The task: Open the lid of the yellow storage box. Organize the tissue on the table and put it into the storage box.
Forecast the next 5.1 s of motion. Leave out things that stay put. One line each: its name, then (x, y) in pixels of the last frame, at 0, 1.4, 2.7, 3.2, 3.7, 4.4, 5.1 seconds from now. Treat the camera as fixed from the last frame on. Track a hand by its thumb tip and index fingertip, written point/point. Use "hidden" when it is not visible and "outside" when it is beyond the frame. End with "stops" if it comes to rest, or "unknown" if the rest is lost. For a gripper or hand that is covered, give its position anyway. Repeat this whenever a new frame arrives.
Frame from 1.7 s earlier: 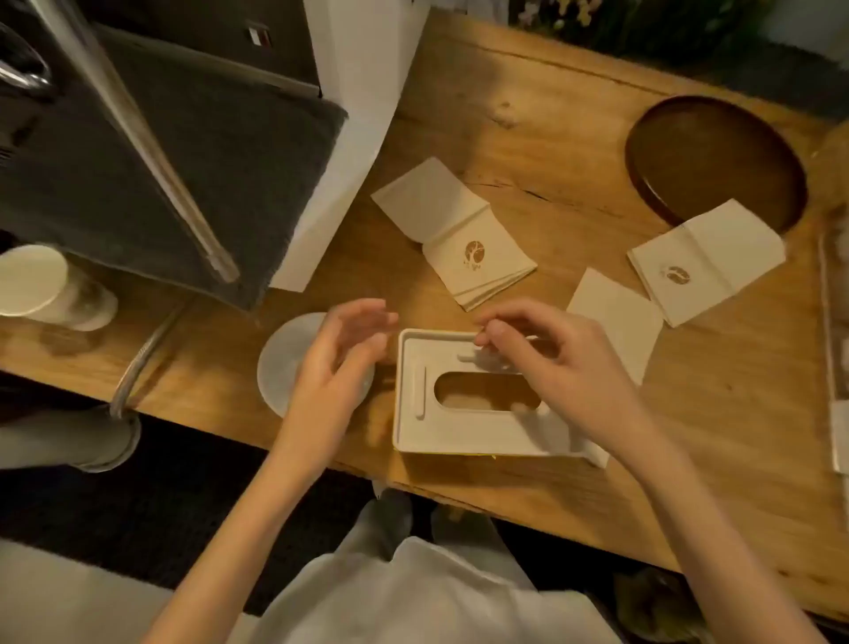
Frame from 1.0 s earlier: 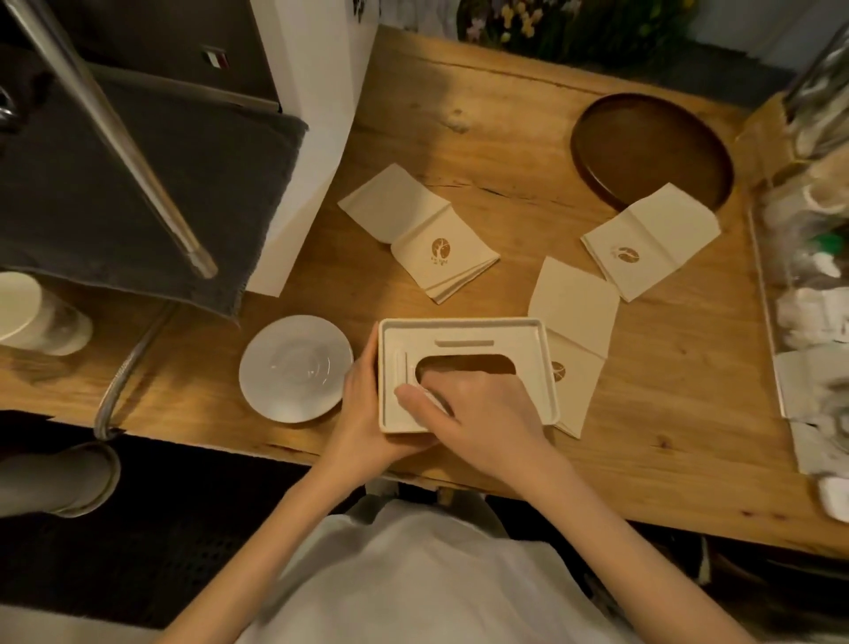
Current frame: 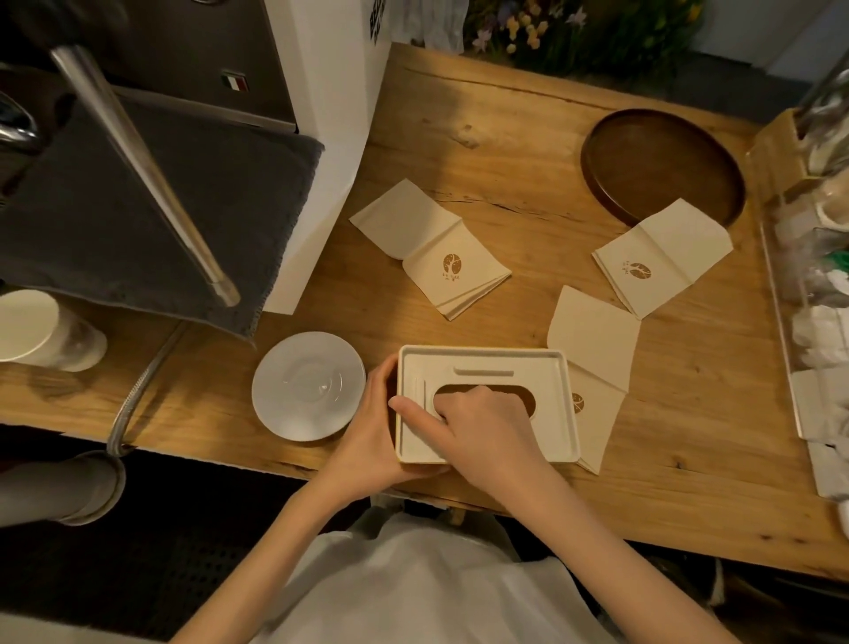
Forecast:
white slotted box lid: (487, 404) (486, 404) (670, 372) (734, 442) (732, 450) (721, 451) (721, 451)
left hand: (455, 455)/(408, 348) (449, 455)/(406, 349) (451, 478)/(411, 363) (405, 388)/(414, 367) (420, 360)/(434, 360) (382, 366)/(401, 370) (406, 386)/(419, 392)
right hand: (393, 404)/(448, 435) (395, 391)/(438, 441) (624, 353)/(596, 382) (671, 398)/(676, 441) (679, 407)/(683, 443) (625, 364)/(626, 355) (454, 412)/(441, 377)

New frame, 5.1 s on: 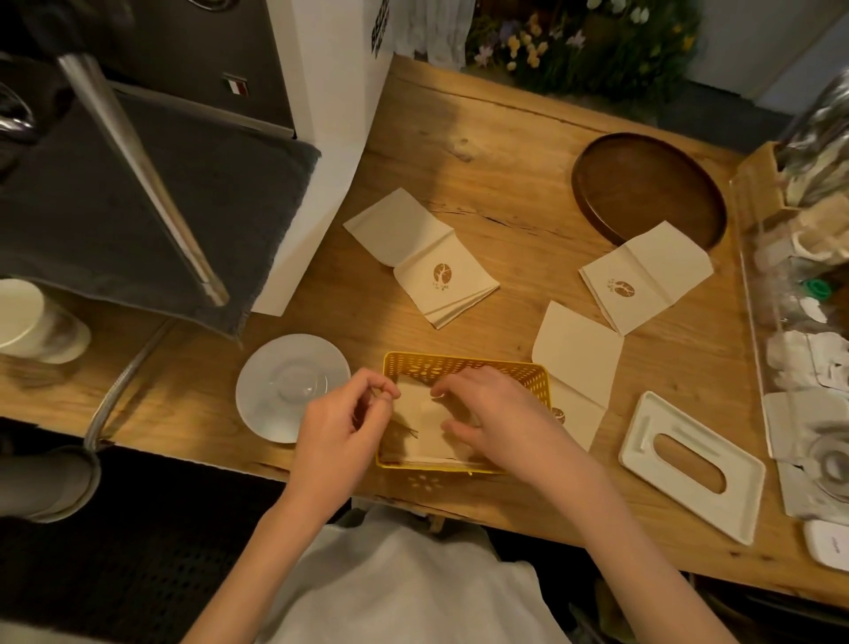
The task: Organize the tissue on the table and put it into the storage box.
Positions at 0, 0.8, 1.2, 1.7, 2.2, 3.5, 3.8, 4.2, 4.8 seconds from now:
beige napkin with tree logo: (435, 420) (437, 418) (453, 402) (453, 403) (449, 417) (448, 406) (450, 389) (399, 377) (343, 387)
left hand: (390, 392)/(402, 397) (391, 395)/(402, 396) (420, 397)/(429, 389) (425, 407)/(429, 390) (429, 407)/(433, 399) (417, 408)/(432, 419) (416, 376)/(426, 360) (365, 374)/(381, 357) (305, 385)/(320, 377)
right hand: (436, 419)/(425, 384) (446, 414)/(443, 404) (468, 380)/(472, 384) (471, 403)/(461, 381) (464, 404)/(461, 392) (469, 363)/(456, 338) (487, 354)/(474, 344) (493, 368)/(484, 351) (467, 419)/(456, 384)

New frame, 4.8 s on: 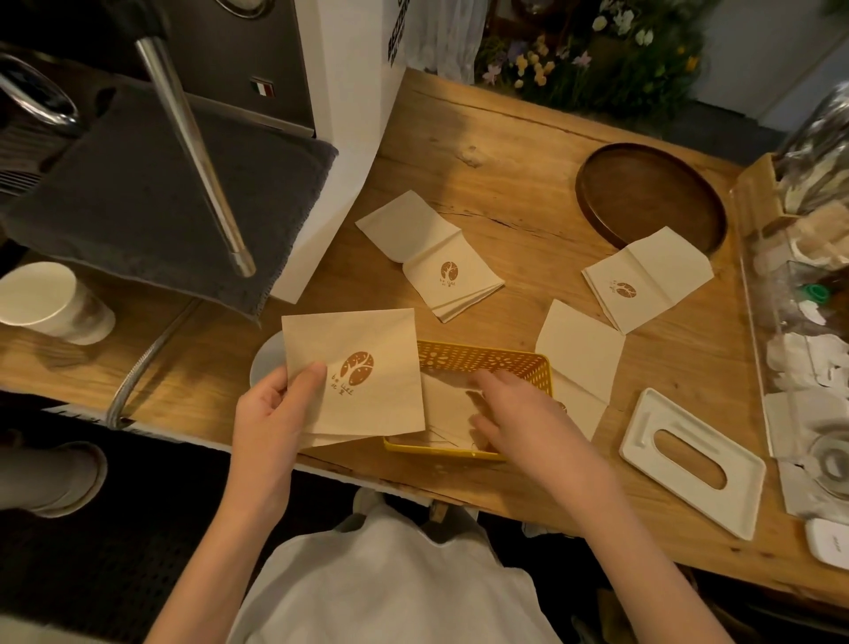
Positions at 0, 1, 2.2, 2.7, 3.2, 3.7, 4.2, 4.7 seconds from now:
beige napkin with tree logo: (353, 374) (342, 377) (349, 380) (366, 400) (367, 385) (392, 397) (426, 403) (434, 398)
beige napkin with tree logo: (451, 412) (450, 397) (511, 385) (460, 403) (434, 405) (481, 381) (439, 405) (437, 398)
left hand: (320, 363)/(333, 357) (308, 363)/(324, 353) (317, 369)/(332, 356) (374, 394)/(388, 370) (388, 398)/(405, 370) (382, 392)/(399, 364) (395, 399)/(407, 363) (402, 394)/(416, 357)
right hand: (471, 406)/(462, 373) (494, 391)/(459, 358) (545, 332)/(527, 336) (493, 343)/(477, 341) (464, 352)/(451, 346) (513, 327)/(513, 360) (480, 346)/(465, 344) (470, 340)/(456, 337)

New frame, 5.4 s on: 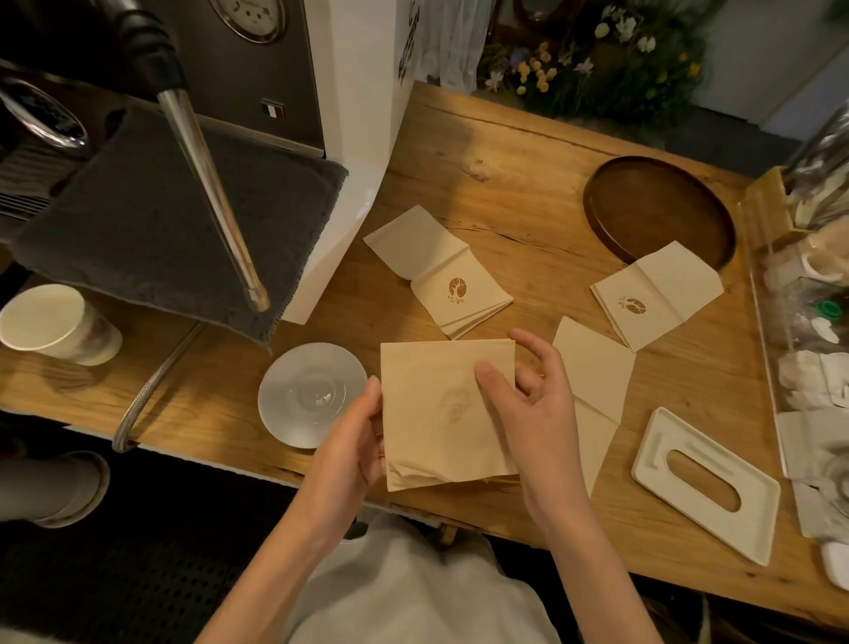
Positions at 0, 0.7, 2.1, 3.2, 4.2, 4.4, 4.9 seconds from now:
beige napkin with tree logo: (448, 413) (418, 396) (370, 386) (342, 402) (371, 409) (368, 402) (367, 400)
beige napkin with tree logo: (448, 413) (418, 394) (370, 383) (342, 399) (371, 406) (368, 399) (367, 397)
beige napkin with tree logo: hidden hidden (453, 438) (453, 438) (469, 426) (472, 419) (495, 401)
left hand: (383, 382)/(428, 376) (392, 388)/(417, 394) (342, 380)/(349, 371) (318, 398)/(327, 393) (343, 400)/(357, 394) (340, 397)/(352, 391) (343, 393)/(354, 387)
right hand: (483, 363)/(508, 327) (497, 339)/(470, 345) (500, 409)/(477, 392) (462, 452)/(464, 395) (507, 421)/(495, 431) (498, 407)/(485, 413) (516, 375)/(516, 371)

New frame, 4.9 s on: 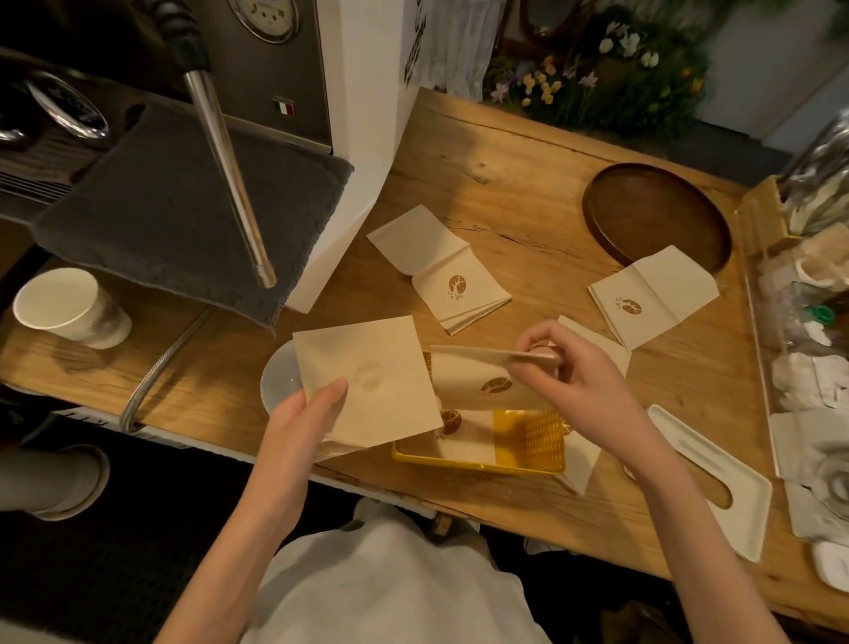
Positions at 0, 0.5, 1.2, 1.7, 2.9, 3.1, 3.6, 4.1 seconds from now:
beige napkin with tree logo: (488, 378) (474, 407) (439, 415) (445, 404) (461, 389) (471, 393) (503, 394) (480, 399)
left hand: (344, 376)/(354, 371) (366, 383)/(385, 384) (408, 414)/(432, 415) (413, 401)/(439, 402) (424, 417)/(442, 402) (431, 418)/(441, 390) (463, 437)/(478, 427) (453, 434)/(456, 425)
right hand: (511, 362)/(510, 358) (498, 357)/(485, 351) (457, 367)/(457, 367) (460, 354)/(463, 359) (502, 330)/(481, 341) (505, 356)/(491, 355) (535, 360)/(522, 362) (518, 369)/(513, 388)

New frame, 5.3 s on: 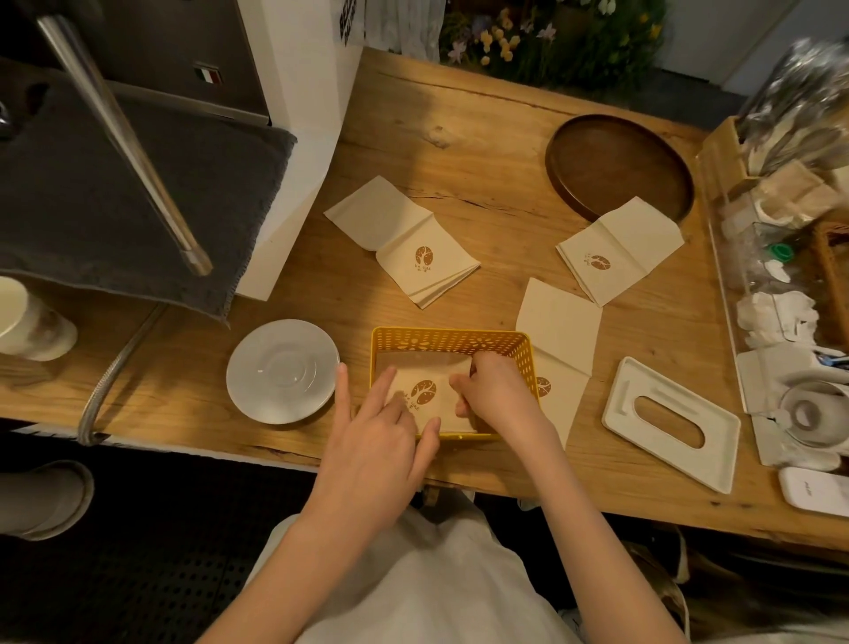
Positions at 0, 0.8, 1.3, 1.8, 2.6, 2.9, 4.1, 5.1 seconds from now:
beige napkin with tree logo: (431, 394) (428, 393) (421, 396) (411, 392) (431, 389) stops
beige napkin with tree logo: (557, 356) (557, 356) (557, 356) (557, 356) (557, 356) (557, 356) (625, 325) (640, 319)
left hand: (435, 420)/(409, 434) (437, 416)/(430, 421) (434, 443)/(420, 454) (436, 419)/(421, 445) (457, 397)/(476, 395) (533, 407)/(532, 406) (538, 367)/(528, 398) (581, 343)/(536, 288)
right hand: (454, 379)/(462, 382) (475, 369)/(461, 359) (443, 366)/(432, 352) (426, 374)/(407, 356) (574, 355)/(569, 338) (586, 367)/(585, 352) (640, 306)/(632, 294) (651, 264)/(629, 283)

